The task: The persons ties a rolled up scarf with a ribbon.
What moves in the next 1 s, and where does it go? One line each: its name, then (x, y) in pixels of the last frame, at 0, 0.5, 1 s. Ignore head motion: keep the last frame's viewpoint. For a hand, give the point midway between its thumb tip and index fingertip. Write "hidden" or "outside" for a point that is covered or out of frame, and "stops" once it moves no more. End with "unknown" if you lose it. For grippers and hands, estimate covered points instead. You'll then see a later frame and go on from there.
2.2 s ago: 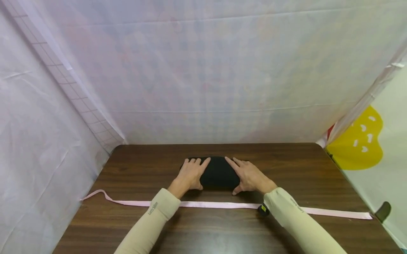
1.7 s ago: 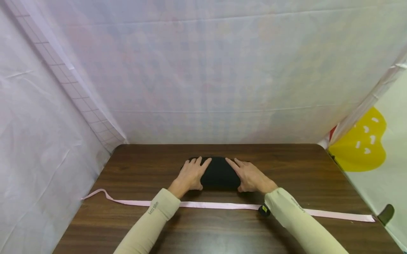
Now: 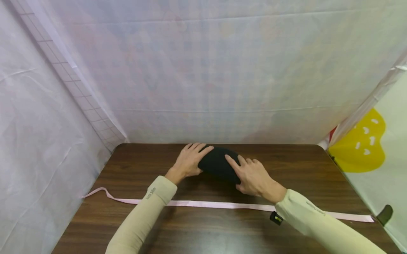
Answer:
right hand: (236, 169) (233, 177) (231, 186)

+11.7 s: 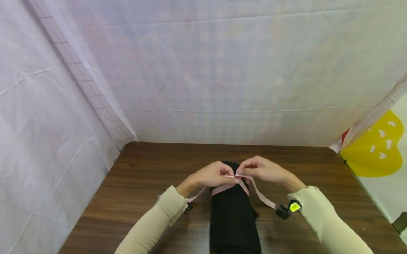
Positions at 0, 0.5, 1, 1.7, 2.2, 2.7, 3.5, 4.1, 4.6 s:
pink satin ribbon: (237, 181) (235, 181) (228, 186) (231, 181) (231, 180) (232, 178) (234, 175) (236, 176) (231, 178)
left hand: (239, 181) (237, 179) (240, 178) (234, 173) (232, 168) (233, 165) (225, 161) (218, 158) (211, 158)
right hand: (243, 174) (239, 177) (236, 180) (237, 177) (239, 178) (240, 174) (243, 173) (244, 173) (247, 167)

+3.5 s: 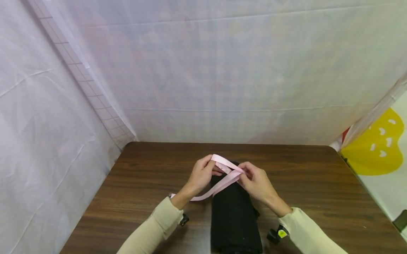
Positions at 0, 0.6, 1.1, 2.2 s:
left hand: (225, 160) (218, 157) (211, 157) (197, 157)
right hand: (243, 172) (244, 172) (248, 166) (267, 155)

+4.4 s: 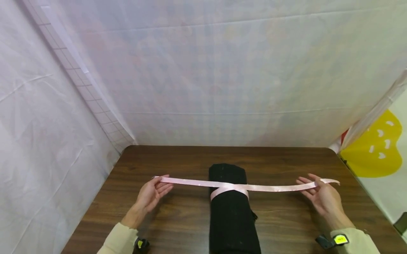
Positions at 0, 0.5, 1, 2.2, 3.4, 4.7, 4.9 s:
left hand: (172, 175) (168, 178) (165, 180) (202, 172) (217, 187) (207, 195) (207, 195)
right hand: (314, 173) (325, 177) (327, 176) (277, 173) (257, 190) (257, 197) (259, 198)

